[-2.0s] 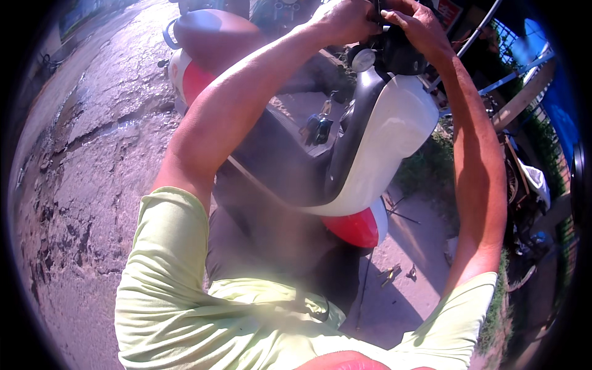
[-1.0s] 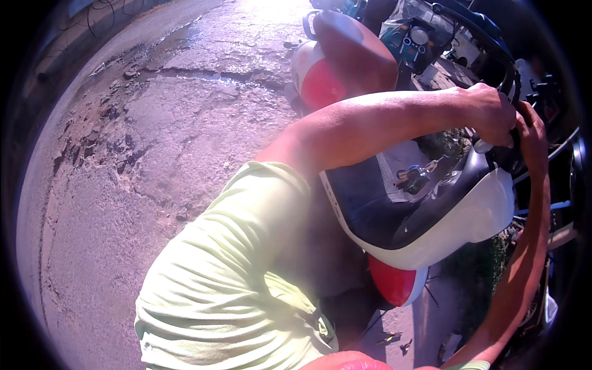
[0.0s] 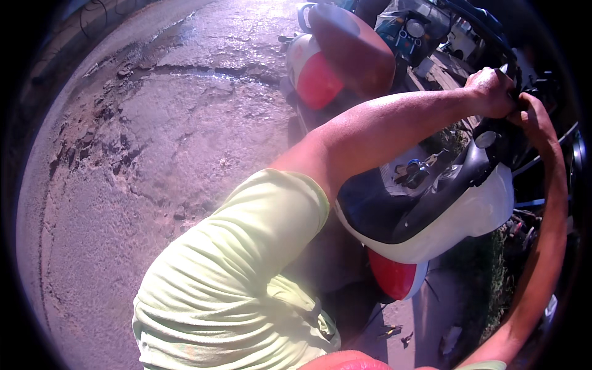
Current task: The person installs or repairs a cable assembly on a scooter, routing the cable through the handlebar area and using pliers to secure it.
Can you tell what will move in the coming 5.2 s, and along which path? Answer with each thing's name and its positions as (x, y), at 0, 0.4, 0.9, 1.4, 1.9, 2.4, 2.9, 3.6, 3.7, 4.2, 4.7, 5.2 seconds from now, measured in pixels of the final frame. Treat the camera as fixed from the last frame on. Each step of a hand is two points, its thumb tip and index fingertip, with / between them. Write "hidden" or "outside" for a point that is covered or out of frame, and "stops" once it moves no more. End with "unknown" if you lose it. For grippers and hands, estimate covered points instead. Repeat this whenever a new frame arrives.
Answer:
black scooter cable: (515, 92) (516, 99) (514, 108) (515, 102) (509, 95) (511, 102) (509, 103) (518, 98) (509, 90) (518, 94) (515, 96) (508, 94)
left hand: (511, 109)/(506, 100) (512, 109)/(507, 96) (511, 112)/(502, 105) (509, 111)/(502, 103) (504, 110)/(511, 105) (511, 111)/(510, 103) (512, 112)/(512, 101) (509, 130)/(508, 105) (500, 129)/(499, 102) (501, 128)/(510, 99) (499, 117)/(504, 105) (495, 113)/(495, 104)
right hand: (512, 106)/(514, 100) (508, 111)/(511, 106) (514, 122)/(523, 109) (536, 109)/(533, 96) (519, 94)/(520, 84) (518, 99)/(517, 89) (514, 95)/(512, 87) (515, 111)/(515, 110) (504, 103)/(505, 104) (503, 102)/(515, 103) (502, 104)/(514, 104) (500, 102)/(506, 99)

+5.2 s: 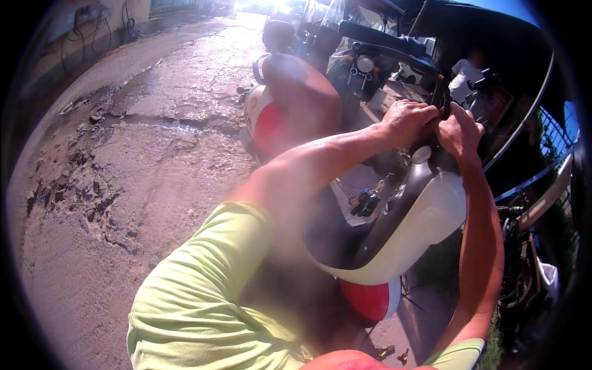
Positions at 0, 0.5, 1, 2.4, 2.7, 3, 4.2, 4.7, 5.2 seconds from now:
black scooter cable: (445, 107) (453, 107) (449, 105) hidden hidden hidden hidden (444, 123) (446, 120)
left hand: (434, 128)/(433, 120) (439, 133)/(443, 115) (438, 128)/(440, 106) (427, 121)/(423, 121) (436, 122)/(431, 120) (438, 119)/(437, 117) (435, 115)/(437, 113) (426, 118)/(428, 117) (433, 125)/(434, 124)
right hand: (438, 117)/(446, 112) (444, 120)/(459, 114) (437, 115)/(452, 112) (442, 107)/(439, 104) (448, 112)/(449, 106) (451, 112)/(450, 111) (445, 110)/(442, 109) (451, 115)/(447, 111) (459, 117)/(454, 108)

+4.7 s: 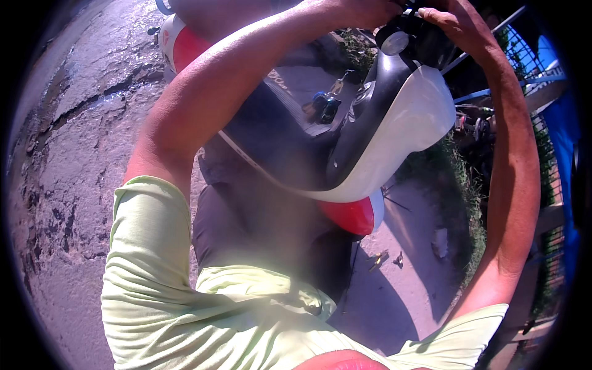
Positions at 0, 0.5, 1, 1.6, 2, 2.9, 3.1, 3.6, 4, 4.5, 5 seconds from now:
black scooter cable: (413, 7) (416, 3) (419, 5) (417, 3) (408, 4) (402, 7) (401, 10) (405, 5) (416, 1) outside outside
left hand: outside (402, 7)/(402, 6) (401, 1)/(401, 4) (401, 3)/(402, 6) (366, 15)/(380, 4) (357, 8)/(368, 9) (357, 9)/(369, 12) (395, 13)/(385, 26) outside/(392, 2) (412, 3)/(410, 2) (419, 3)/(414, 5)
right hand: outside (432, 3)/outside (441, 12)/outside (428, 0)/outside (424, 1)/(430, 0) (425, 7)/(420, 1) (424, 6)/outside (403, 7)/(412, 4) (417, 7)/(419, 0) (430, 2)/(425, 0) (437, 6)/outside

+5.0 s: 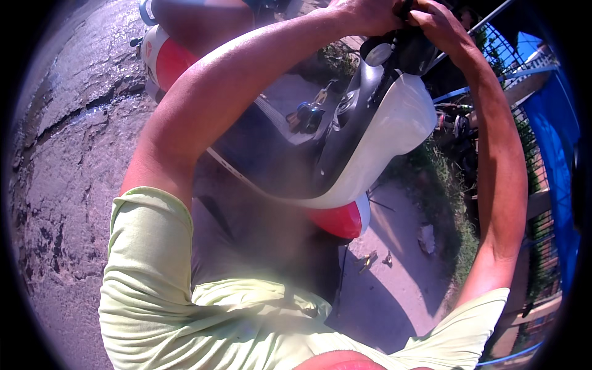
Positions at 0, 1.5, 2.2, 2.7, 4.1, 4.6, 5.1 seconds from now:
black scooter cable: (406, 9) (412, 18) (412, 21) (404, 21) (400, 10) (393, 4) (410, 3)
left hand: (406, 18)/(400, 19) (404, 31)/(401, 21) (403, 34)/(400, 25) (396, 35)/(396, 23) (389, 33)/(384, 20) (394, 32)/(404, 6) (395, 32)/outside
right hand: (422, 19)/(412, 6) (409, 27)/(417, 25) (416, 28)/(419, 27) (410, 26)/(414, 20) (388, 18)/(395, 14) (398, 10)/(407, 3) (389, 17)/(395, 10)

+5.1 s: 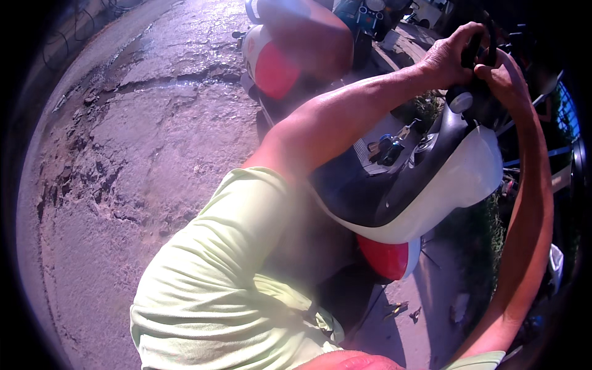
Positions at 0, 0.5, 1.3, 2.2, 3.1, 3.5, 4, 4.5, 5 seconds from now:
black scooter cable: (490, 52) (487, 52) (489, 62) (490, 60) (489, 60) (490, 59) (492, 64) (482, 56) (477, 50)
left hand: (477, 81)/(476, 29) (474, 77)/(473, 61) (467, 71)/(473, 66) (473, 79)/(470, 71) (459, 69)/(461, 63) (471, 82)/(471, 77) (475, 90)/(476, 85) (465, 75)/(461, 72) (467, 78)/(472, 64)
right hand: (473, 65)/(479, 58) (475, 66)/(478, 59) (478, 74)/(483, 76) (483, 74)/(485, 78) (477, 64)/(479, 61) (483, 69)/(483, 65) (477, 74)/(494, 84) (480, 82)/(491, 82) (476, 73)/(488, 70)

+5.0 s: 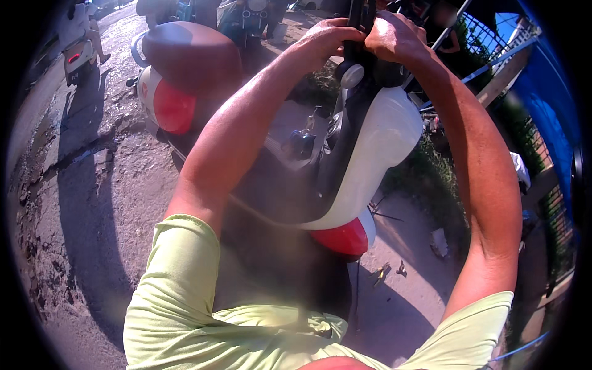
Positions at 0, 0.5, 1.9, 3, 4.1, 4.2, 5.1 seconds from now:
black scooter cable: (368, 20) (371, 28) hidden hidden (374, 43) (372, 41) (386, 33)
left hand: (363, 51)/(366, 35) (361, 39)/(362, 36) (366, 54)/(369, 39) (366, 47)/(360, 31) (357, 60)/(362, 50) (358, 60)/(364, 51) (356, 92)/(373, 57)
right hand: (372, 42)/(384, 35) (375, 38)/(372, 35) (369, 35)/(378, 35) (368, 41)/(371, 32) (385, 35)/(381, 27) (383, 34)/(379, 28) (386, 51)/(390, 41)

